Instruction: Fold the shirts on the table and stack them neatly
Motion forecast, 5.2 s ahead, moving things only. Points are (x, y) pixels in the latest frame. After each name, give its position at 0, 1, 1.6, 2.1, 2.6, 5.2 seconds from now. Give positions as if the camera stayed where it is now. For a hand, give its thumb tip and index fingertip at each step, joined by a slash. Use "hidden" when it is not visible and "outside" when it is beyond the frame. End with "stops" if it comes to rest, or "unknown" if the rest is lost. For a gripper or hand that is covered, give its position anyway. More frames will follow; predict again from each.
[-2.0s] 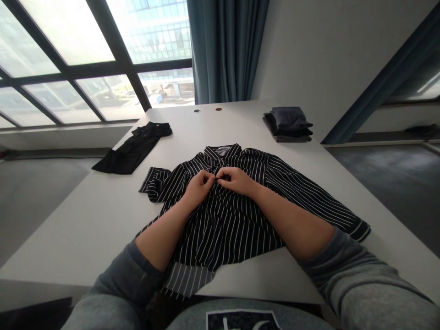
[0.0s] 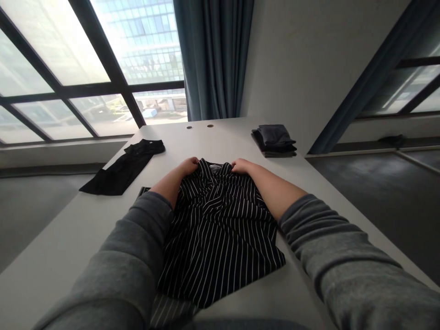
black shirt with white stripes: (217, 220) (220, 150) (216, 139) (227, 203) (211, 187) hidden
left hand: (198, 170)/(199, 167) outside unknown

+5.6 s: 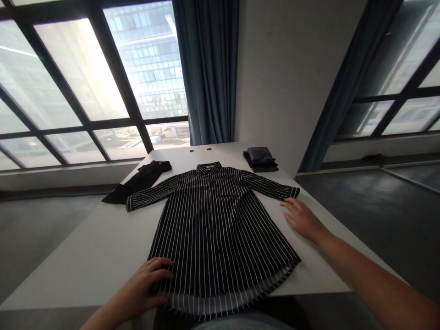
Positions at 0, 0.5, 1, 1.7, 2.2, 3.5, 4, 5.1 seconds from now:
left hand: (163, 298)/(173, 279) (153, 274)/(155, 273) (137, 285)/(145, 284) (160, 216)/(159, 213) (141, 209)/(138, 210) (203, 179)/(200, 173) (205, 176)/(202, 171) (204, 174)/(200, 170)
right hand: (285, 215)/(278, 207) (289, 259)/(284, 257) (303, 272)/(297, 277) (276, 186)/(273, 184) (279, 192)/(287, 187) (220, 178)/(221, 172) (215, 174)/(218, 170) (232, 181)/(234, 174)

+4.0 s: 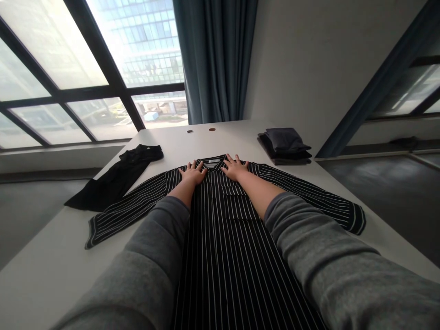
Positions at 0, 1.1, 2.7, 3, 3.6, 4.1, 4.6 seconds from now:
black shirt with white stripes: (219, 229) (219, 229) (219, 229) (219, 229) (223, 237) (219, 231) (219, 240)
left hand: (207, 167)/(202, 161) (206, 165)/(200, 158) (128, 214)/(128, 202) (108, 219)/(107, 213) (99, 216)/(94, 217) unknown
right hand: (221, 166)/(224, 159) (244, 176)/(245, 166) (310, 202)/(313, 191) (322, 200)/(320, 191) (355, 204)/(361, 205) (353, 205)/(359, 205) (351, 204)/(353, 206)

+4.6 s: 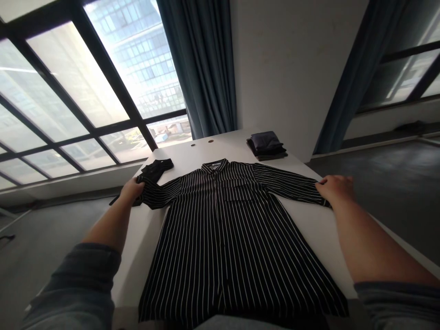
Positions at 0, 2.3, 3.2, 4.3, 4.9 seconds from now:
black shirt with white stripes: (220, 224) hidden (226, 227) (224, 215) (224, 215)
left hand: (147, 181)/(145, 179) (165, 211)/(167, 207) (168, 213)/(168, 207) (196, 187)/(191, 182) (195, 179)/(190, 175)

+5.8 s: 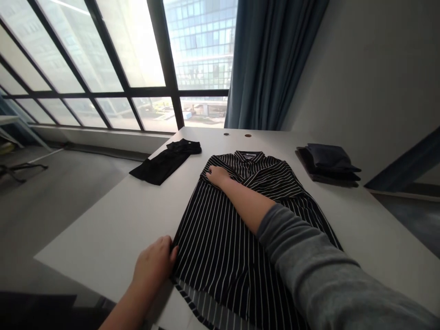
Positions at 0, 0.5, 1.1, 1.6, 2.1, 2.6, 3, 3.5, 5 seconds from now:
black shirt with white stripes: (246, 220) (244, 222) (262, 227) (265, 225) (271, 227) (279, 221) (280, 221) (259, 216) (254, 229)
left hand: (175, 246)/(171, 250) (176, 250)/(176, 251) (250, 270)/(253, 267) (254, 272)/(254, 243) (311, 307)/(315, 299) (365, 303)/(366, 303) (372, 315)/(368, 311) (294, 313)/(281, 306) (194, 299)/(217, 289)
right hand: (208, 172)/(210, 171) (202, 172)/(203, 171) (251, 170)/(248, 171) (247, 182)/(250, 176) (283, 171)/(281, 170) (283, 172)/(281, 172) (287, 165)/(281, 163) (258, 162)/(255, 163) outside/(296, 324)

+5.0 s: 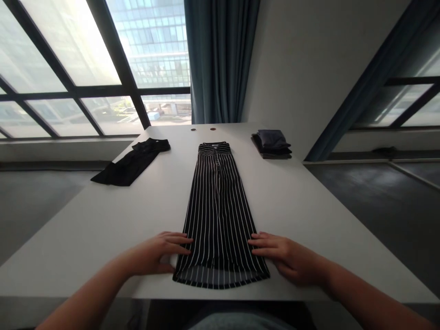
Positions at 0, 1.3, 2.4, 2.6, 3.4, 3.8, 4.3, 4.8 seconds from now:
black shirt with white stripes: (217, 202) (220, 212) (220, 203) (219, 205) (219, 206) (219, 198) (222, 208) (221, 208)
left hand: (173, 269)/(191, 254) (179, 273)/(193, 267) (194, 171)/(193, 167) (198, 161)/(198, 156) (203, 153)/(202, 153) (200, 154)/(197, 145) (192, 189)/(200, 190) (213, 189)/(212, 179)
right hand: (273, 265)/(249, 256) (265, 260)/(254, 257) (234, 166)/(231, 162) (227, 159)/(225, 157) (225, 152)/(225, 150) (230, 151)/(234, 137) (239, 185)/(230, 186) (225, 186)/(227, 174)

